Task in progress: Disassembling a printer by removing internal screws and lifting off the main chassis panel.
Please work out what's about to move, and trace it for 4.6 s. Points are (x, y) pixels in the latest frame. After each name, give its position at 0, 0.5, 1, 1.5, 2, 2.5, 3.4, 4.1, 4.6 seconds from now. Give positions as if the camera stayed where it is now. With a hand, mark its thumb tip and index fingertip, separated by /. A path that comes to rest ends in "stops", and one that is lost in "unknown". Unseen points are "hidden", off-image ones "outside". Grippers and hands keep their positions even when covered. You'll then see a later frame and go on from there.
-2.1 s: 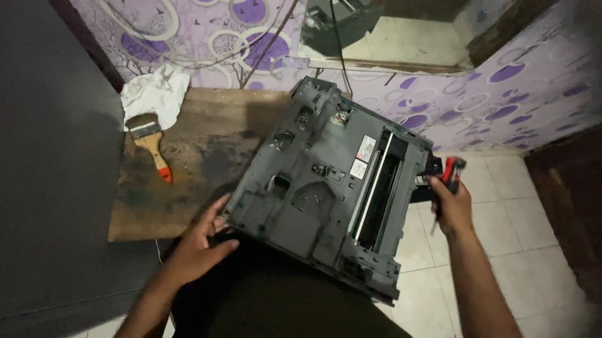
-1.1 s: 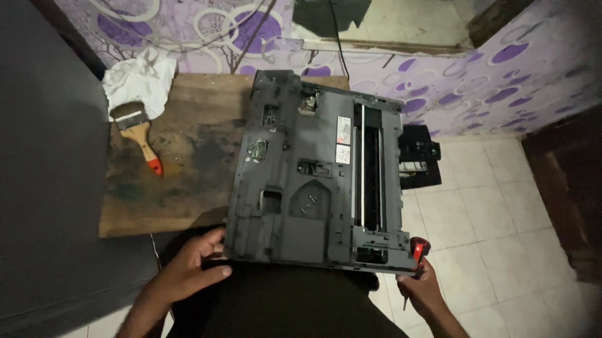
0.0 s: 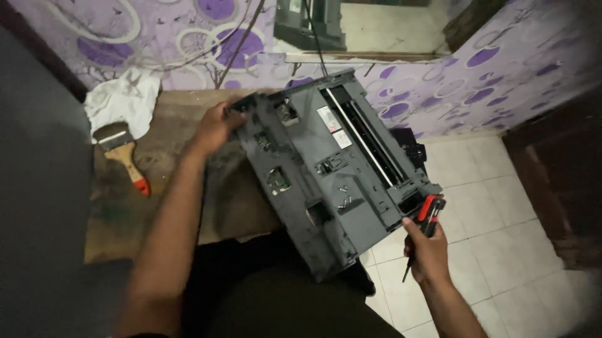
gray printer chassis: (331, 169) (315, 183) (286, 151) (268, 142) (256, 132) (262, 130) stops
red and black screwdriver: (425, 225) (430, 180) (380, 109) (359, 96) (416, 102) (441, 155) (433, 170) (424, 168) (430, 157)
left hand: (254, 112)/(246, 103) (218, 196)/(211, 183) (206, 218)/(178, 199) (192, 218)/(155, 191) (190, 216)/(145, 190) (193, 212)/(158, 182) (195, 213)/(167, 182) (194, 214)/(167, 184) (187, 217)/(157, 177)
right hand: (405, 218)/(417, 225) (401, 174)/(411, 176) (357, 118)/(366, 112) (344, 105)/(353, 104) (401, 101)/(407, 106) (421, 161)/(428, 143) (433, 202)/(452, 145) (428, 185)/(451, 163) (475, 163)/(447, 142)

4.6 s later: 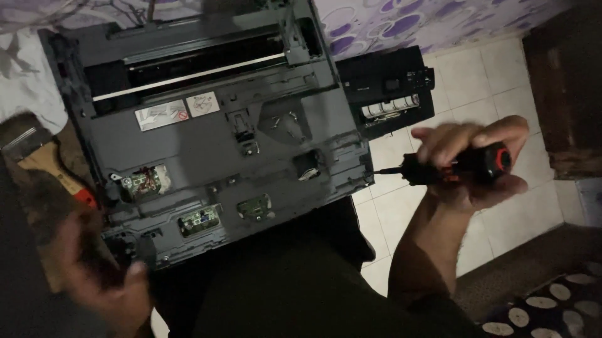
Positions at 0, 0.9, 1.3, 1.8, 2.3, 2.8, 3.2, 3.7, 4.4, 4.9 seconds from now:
red and black screwdriver: (451, 166) (458, 168) (460, 175) (457, 170) (457, 163) (460, 170) (453, 164) (449, 161) (451, 166) (457, 195)
left hand: (137, 257)/(73, 229) (401, 188)/(390, 169) (403, 185)/(402, 169) (396, 175)/(400, 177) (398, 177)/(399, 170) (400, 178)/(401, 171) (396, 180)/(394, 173) (396, 182)/(389, 170) (393, 188)/(399, 155) (373, 176)/(361, 185)
right hand: (520, 187)/(481, 145) (445, 155)/(483, 136) (453, 200)/(520, 108) (484, 188)/(552, 100) (447, 185)/(539, 107) (451, 192)/(540, 106) (438, 185)/(533, 100) (421, 191)/(520, 99) (430, 172)/(480, 118) (442, 216)/(443, 178)

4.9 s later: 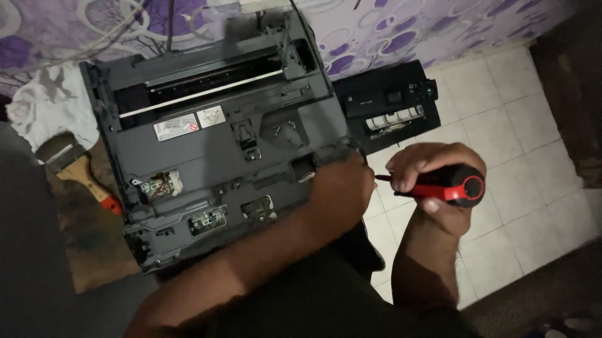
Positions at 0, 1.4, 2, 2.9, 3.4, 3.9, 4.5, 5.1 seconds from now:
red and black screwdriver: (437, 185) (321, 149) (254, 213) (248, 243) (253, 252) (251, 241) (254, 250) (252, 232)
left hand: (369, 179)/(358, 188) (304, 182)/(301, 161) (271, 227)/(272, 222) (269, 228)/(278, 219) (268, 229)/(279, 225) (269, 224)/(268, 224) (266, 231)/(277, 228) (280, 235)/(272, 216)
right hand: (425, 205)/(424, 170) (301, 143)/(319, 122) (248, 228)/(251, 178) (250, 252)/(252, 223) (248, 261)/(253, 241) (237, 247)/(256, 221) (248, 262)/(249, 243) (251, 229)/(275, 197)

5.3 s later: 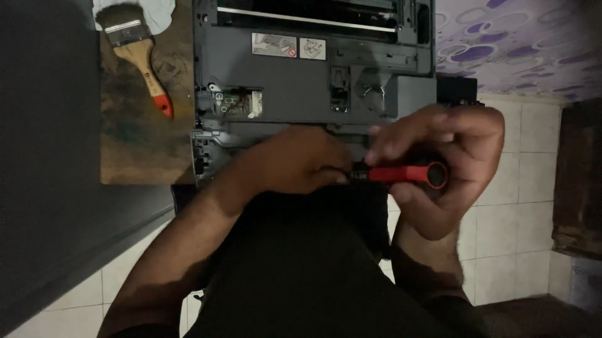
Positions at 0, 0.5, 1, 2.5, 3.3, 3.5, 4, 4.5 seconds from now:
red and black screwdriver: (397, 175) (401, 176) (398, 173) (398, 161) (402, 147) (403, 164) (406, 149) (405, 162)
left hand: (344, 181)/(343, 182) (346, 184)/(342, 185) (350, 184)/(347, 183) (354, 196)/(353, 165) (352, 182)/(350, 164) (350, 180)/(349, 175) (347, 177)/(350, 172) (340, 177)/(331, 178)
right hand: (397, 183)/(441, 130) (388, 186)/(460, 125) (392, 211)/(465, 116) (384, 210)/(406, 121) (413, 196)/(419, 106) (413, 189)/(394, 122) (396, 163)/(437, 93) (408, 199)/(372, 168)

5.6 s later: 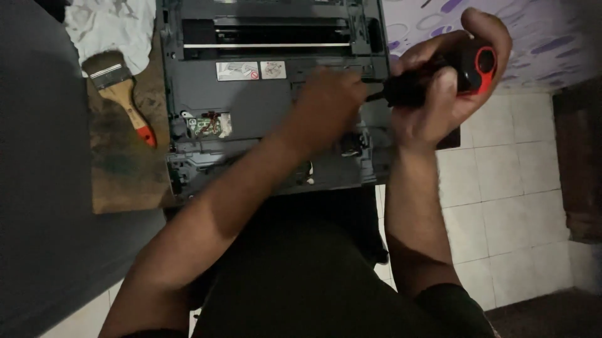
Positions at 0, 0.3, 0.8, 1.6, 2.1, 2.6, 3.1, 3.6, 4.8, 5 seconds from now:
red and black screwdriver: (435, 79) (430, 74) (251, 143) (198, 164) (180, 192) (164, 189) (152, 208) (179, 158) (215, 173) (204, 160)
left hand: (351, 107)/(352, 108) (354, 108)/(343, 109) (246, 180)/(249, 184) (205, 188)/(200, 202) (201, 203)/(177, 218) (209, 189)/(197, 187) (206, 192)/(196, 204) (217, 187)/(206, 196) (213, 189)/(215, 190) (222, 187)/(207, 185)
right hand: (445, 74)/(468, 26) (441, 67)/(462, 20) (232, 170)/(236, 95) (169, 189)/(162, 145) (138, 221)/(136, 193) (151, 277)/(107, 165) (159, 256)/(142, 153) (194, 245)/(158, 101) (173, 224)/(157, 107) (168, 197)/(163, 129)

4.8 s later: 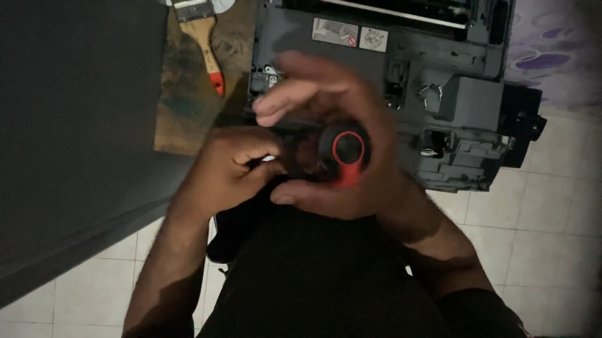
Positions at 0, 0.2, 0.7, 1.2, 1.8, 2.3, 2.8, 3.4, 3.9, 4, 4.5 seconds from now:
red and black screwdriver: (329, 153) (323, 136) (343, 145) (476, 170) (548, 177) (549, 168) (546, 166) (558, 169) (554, 176) (524, 175) (372, 152)
left hand: (287, 160)/(291, 162) (298, 161)/(285, 155) (291, 162)/(296, 161) (267, 170)/(269, 169) (253, 171)/(272, 153) (271, 169)/(279, 160) (266, 176)/(276, 174) (257, 173)/(278, 173) (259, 160)/(278, 152) (263, 162)/(283, 158) (263, 174)/(272, 156)
right hand: (269, 196)/(290, 62) (270, 166)/(293, 91) (304, 158)/(308, 114) (459, 189)/(527, 126) (543, 184)/(551, 166) (542, 173)/outside (540, 167)/outside (546, 169)/outside (562, 180)/outside (533, 172)/(585, 149) (349, 142)/(376, 127)

